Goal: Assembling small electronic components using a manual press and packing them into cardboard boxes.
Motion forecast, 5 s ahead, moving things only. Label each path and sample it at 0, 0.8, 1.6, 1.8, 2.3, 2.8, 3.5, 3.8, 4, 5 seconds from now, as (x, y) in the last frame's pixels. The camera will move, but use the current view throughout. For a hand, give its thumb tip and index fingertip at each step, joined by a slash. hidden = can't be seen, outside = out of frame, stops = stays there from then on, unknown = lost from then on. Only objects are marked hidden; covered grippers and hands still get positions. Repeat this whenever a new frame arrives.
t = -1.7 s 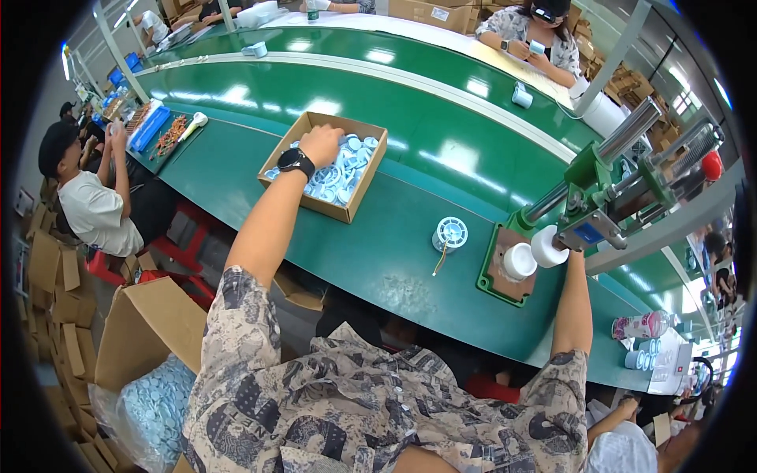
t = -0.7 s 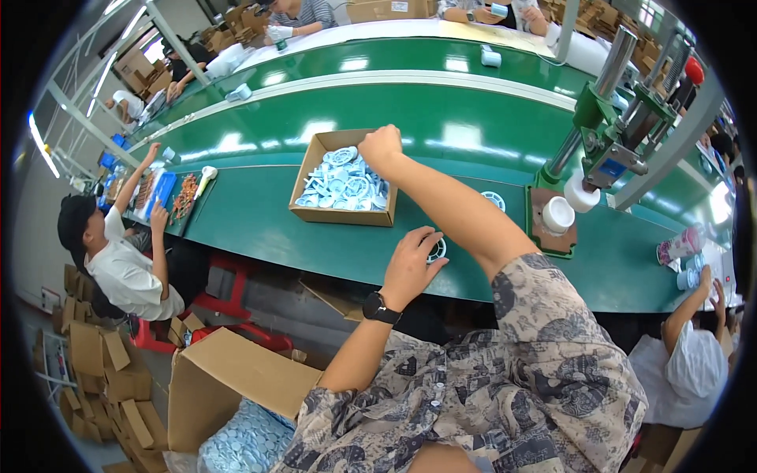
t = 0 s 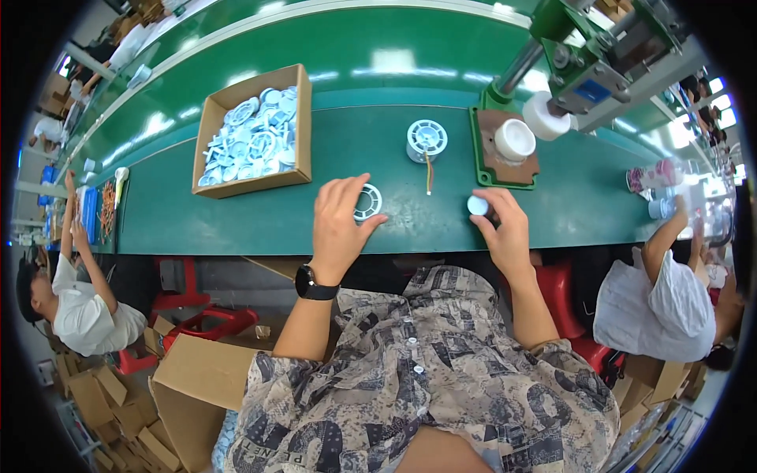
light blue fan housing with wire: (426, 141) (428, 139) (438, 180) (438, 180) (438, 180) (438, 180) (434, 182) (448, 167) (504, 131) (517, 143)
light blue spoked ring cover: (365, 202) hidden (402, 230) (425, 239) (446, 249) (408, 199) (432, 179) (445, 165) (500, 127) hidden
small round pale blue cap: (478, 205) (425, 135) (439, 176) (439, 176) (439, 176) (439, 176) (432, 179) (446, 165) (501, 127) hidden
press lever with red knob: (668, 36) (668, 36) (668, 36) (668, 36) (668, 36) (668, 36) (668, 36) (668, 36) (668, 36) (623, 174)
right hand: (475, 217)/(476, 193) (421, 146)/(419, 126) (445, 185)/(441, 155) (460, 207)/(458, 170) (460, 241)/(456, 187) (470, 202)/(488, 153) (443, 207)/(450, 159) (486, 206)/(496, 173) (520, 217)/(532, 193) (624, 269)/(624, 239)

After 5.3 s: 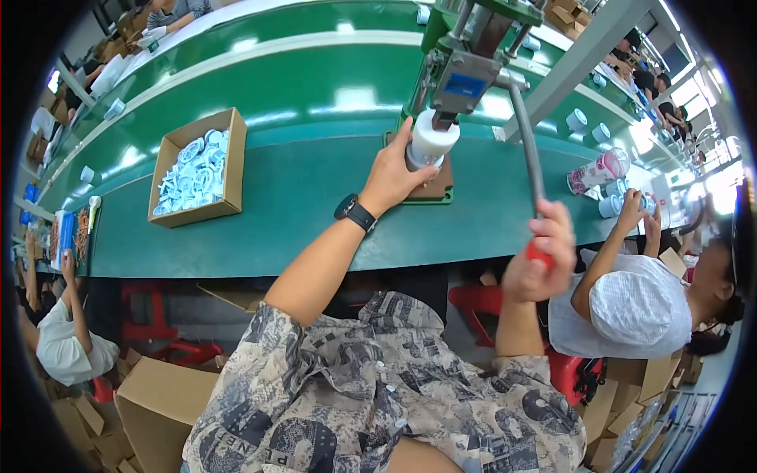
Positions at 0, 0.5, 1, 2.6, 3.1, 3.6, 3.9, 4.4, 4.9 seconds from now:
light blue fan housing with wire: (423, 156) (430, 157) (434, 153) (488, 126) hidden hidden hidden hidden hidden
press lever with red knob: (531, 166) (562, 24) hidden hidden hidden hidden hidden hidden hidden
clear plastic scrap: hidden hidden hidden hidden hidden hidden (239, 388) (182, 391) outside
left hand: (436, 171)/(410, 118) (435, 177)/(412, 122) (440, 179)/(415, 121) outside (216, 401)/(198, 398) (217, 388)/(200, 385) (240, 393)/(233, 387) (182, 399)/(183, 398) outside
right hand: (536, 264)/(540, 237) (425, 169)/(462, 128) (438, 149)/(468, 122) (534, 117)/(555, 93) (308, 214)/(287, 187) (315, 201)/(294, 186) (318, 200)/(296, 186) (314, 204)/(296, 192) (273, 187)/(261, 176)

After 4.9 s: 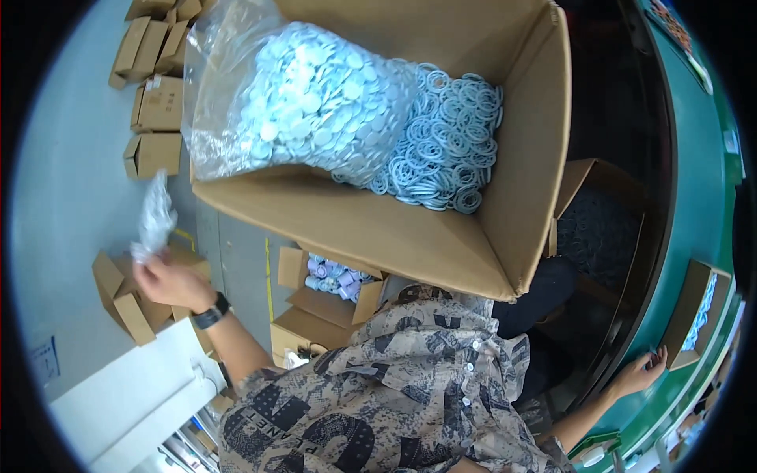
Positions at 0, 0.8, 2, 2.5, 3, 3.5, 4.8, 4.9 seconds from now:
left hand: (157, 246)/(155, 238) (182, 170)/(186, 152) (345, 309)/(342, 300) (354, 295)/(352, 287) (354, 246)/(356, 235) (231, 114)/(260, 75) (468, 208)/(485, 170) (471, 206)/(483, 167)
right hand: (654, 356)/(665, 348) (649, 348)/(659, 339) (643, 367)/(665, 350) (661, 369)/(684, 346) (642, 354)/(665, 335) (628, 371)/(659, 348) (623, 385)/(654, 364) (624, 384)/(655, 363)

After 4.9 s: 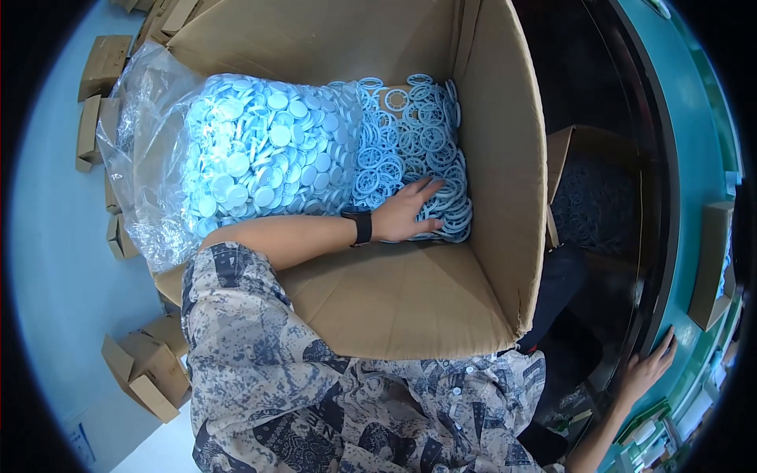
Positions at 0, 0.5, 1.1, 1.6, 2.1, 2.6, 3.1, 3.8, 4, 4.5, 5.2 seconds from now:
bunch of light blue plastic rings: hidden hidden hidden hidden hidden hidden (443, 187) (369, 140) (327, 119) hidden (718, 234)
left hand: (438, 225)/(441, 181) (435, 114)/(417, 83) (448, 160)/(449, 132) (447, 170)/(447, 134) (446, 194)/(443, 163) (432, 212)/(441, 164) (435, 213)/(441, 168) (367, 144)/(375, 111) (325, 119)/(333, 92) unknown

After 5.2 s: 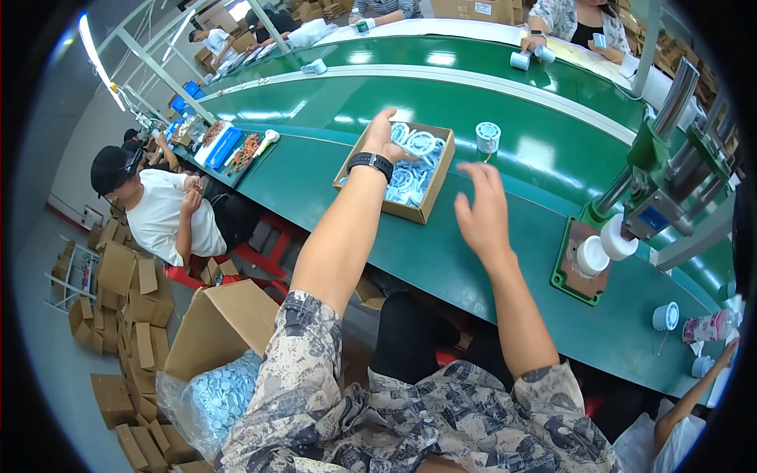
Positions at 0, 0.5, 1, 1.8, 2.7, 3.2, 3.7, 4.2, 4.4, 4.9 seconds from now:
light blue fan housing with wire: (487, 137) (487, 137) (487, 137) hidden (548, 161) (486, 225) (502, 231) (498, 228) stops
bunch of light blue plastic rings: hidden hidden hidden hidden hidden hidden hidden hidden (318, 372) (298, 372)
left hand: (396, 108)/(407, 115) (395, 130)/(394, 124) (402, 177)/(379, 157) (204, 344)/(209, 340) (364, 348)/(366, 329) (325, 388)/(328, 372) (330, 382)/(327, 361) (323, 377)/(318, 362) (319, 375)/(314, 362) (301, 369)/(295, 365)
right hand: (465, 196)/(463, 170) (423, 160)/(414, 136) (401, 164)/(399, 146) (427, 142)/(428, 131) (554, 169)/(568, 140) (501, 227)/(503, 197) (513, 232)/(519, 205) (507, 235)/(512, 206) (508, 237)/(512, 208) (509, 230)/(509, 203)

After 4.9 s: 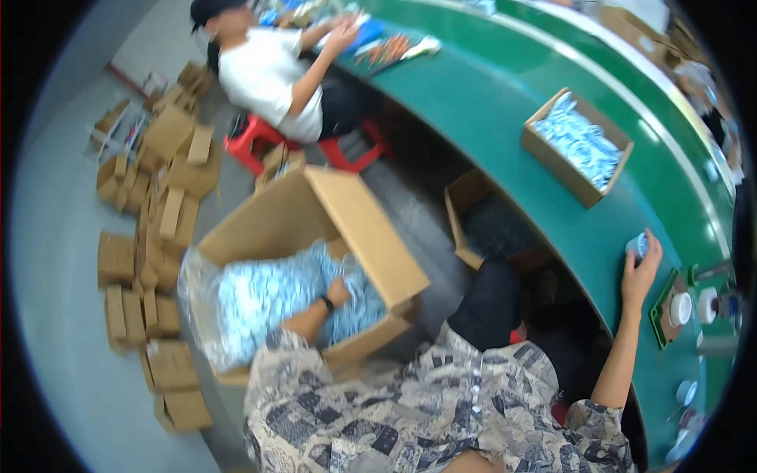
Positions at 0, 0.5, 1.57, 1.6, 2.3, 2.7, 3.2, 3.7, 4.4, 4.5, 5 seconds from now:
bunch of light blue plastic rings: (349, 291) (269, 245) (598, 136) (594, 134) hidden hidden hidden hidden hidden hidden hidden
flat round light blue slotted part: hidden hidden (672, 167) (672, 167) (643, 124) hidden hidden hidden hidden hidden hidden
bunch of light blue plastic rings: hidden hidden hidden hidden hidden hidden hidden (366, 300) (324, 258) (271, 234) (583, 92)
left hand: (355, 290)/(350, 283) (267, 239)/(274, 222) (591, 132)/(603, 115) (591, 132)/(604, 112) (261, 209)/(260, 199) (366, 306)/(356, 280) (392, 334)/(377, 301) (375, 327)/(380, 301) (327, 271)/(315, 255) (279, 242)/(274, 230) (567, 96)/(591, 85)
right hand: (636, 253)/(649, 231) (641, 254)/(653, 235) (646, 246)/(666, 225) (651, 241)/(672, 220) (635, 128)/(635, 108) (650, 174)/(653, 154) (669, 309)/(676, 293) (663, 308)/(668, 295) (659, 312)/(665, 300) (657, 299)/(663, 286) (652, 295)/(657, 283)

